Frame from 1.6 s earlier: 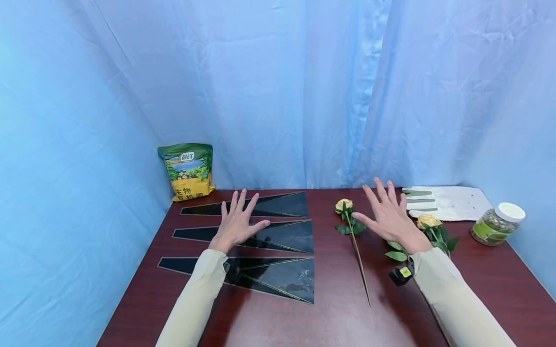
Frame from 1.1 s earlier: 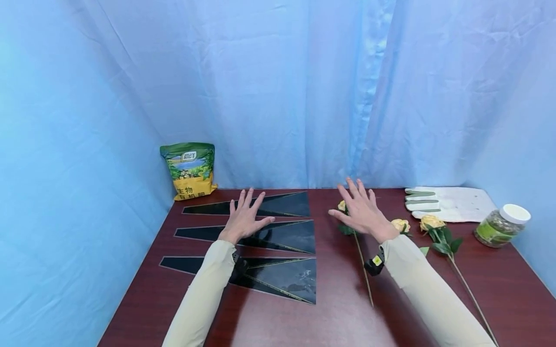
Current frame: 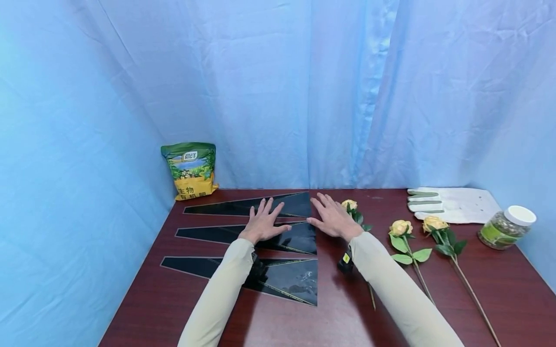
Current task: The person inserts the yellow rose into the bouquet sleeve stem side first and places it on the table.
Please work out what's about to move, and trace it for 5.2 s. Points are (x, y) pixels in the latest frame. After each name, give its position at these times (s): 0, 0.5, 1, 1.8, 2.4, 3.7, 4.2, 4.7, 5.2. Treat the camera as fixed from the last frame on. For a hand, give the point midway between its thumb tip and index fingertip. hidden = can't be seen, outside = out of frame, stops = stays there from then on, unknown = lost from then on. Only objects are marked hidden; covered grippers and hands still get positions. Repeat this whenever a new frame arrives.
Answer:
right hand: (314, 208) (312, 211) (313, 211) (311, 204) (308, 190) (307, 187) (307, 188) (304, 195) (303, 198)

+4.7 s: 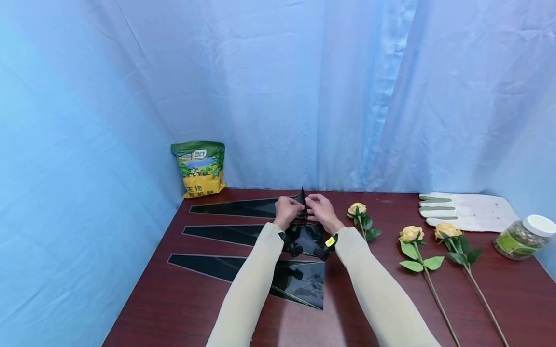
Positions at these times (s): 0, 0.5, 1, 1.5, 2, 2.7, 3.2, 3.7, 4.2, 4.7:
right hand: (312, 196) (311, 199) (310, 200) (311, 200) (312, 201) (319, 203) stops

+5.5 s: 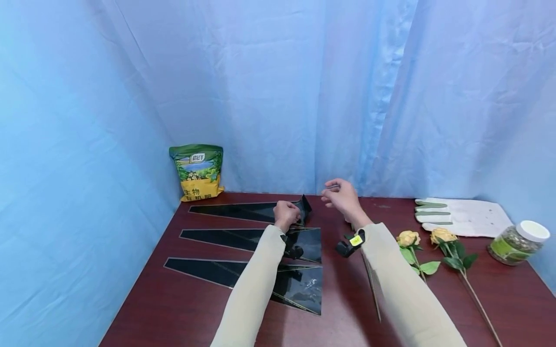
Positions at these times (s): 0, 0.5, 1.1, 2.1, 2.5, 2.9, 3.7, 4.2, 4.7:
yellow rose: (368, 270) (368, 270) (368, 270) (368, 270) (368, 270) (367, 247) (370, 243) (378, 240) (387, 231)
right hand: (328, 188) (351, 183) (382, 206) (373, 252) (367, 262) (367, 260) (370, 254) (371, 247) (376, 238)

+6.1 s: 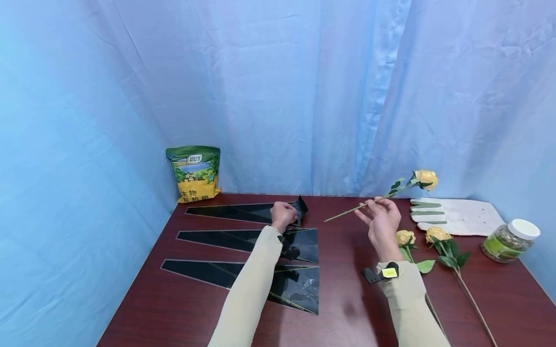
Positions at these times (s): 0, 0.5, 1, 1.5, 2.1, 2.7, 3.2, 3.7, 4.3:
black bouquet sleeve: (257, 212) (257, 212) (257, 213) (257, 212) (261, 210) (263, 211) (269, 211) stops
yellow rose: (388, 195) (380, 187) (368, 186) (358, 190) (352, 189) (351, 190) (340, 193) (336, 195) (336, 196)
left hand: (301, 213) (301, 213) (301, 213) (301, 213) (304, 210) (307, 206) (313, 202) stops
right hand: (374, 200) (366, 191) (355, 190) (347, 192) (341, 191) (341, 191) (336, 192) stops

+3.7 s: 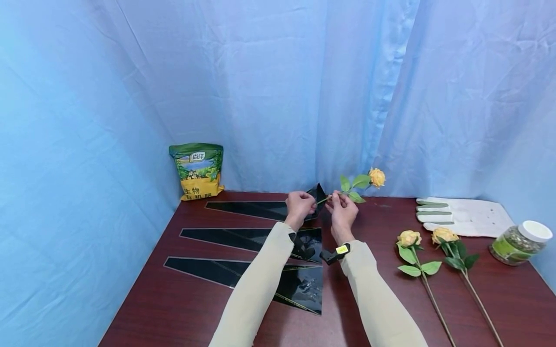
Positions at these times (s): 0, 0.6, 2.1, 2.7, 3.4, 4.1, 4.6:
yellow rose: (341, 194) (340, 195) (330, 198) stops
left hand: (319, 200) (318, 200) (319, 196) (319, 197) (323, 195) (328, 197) (331, 200)

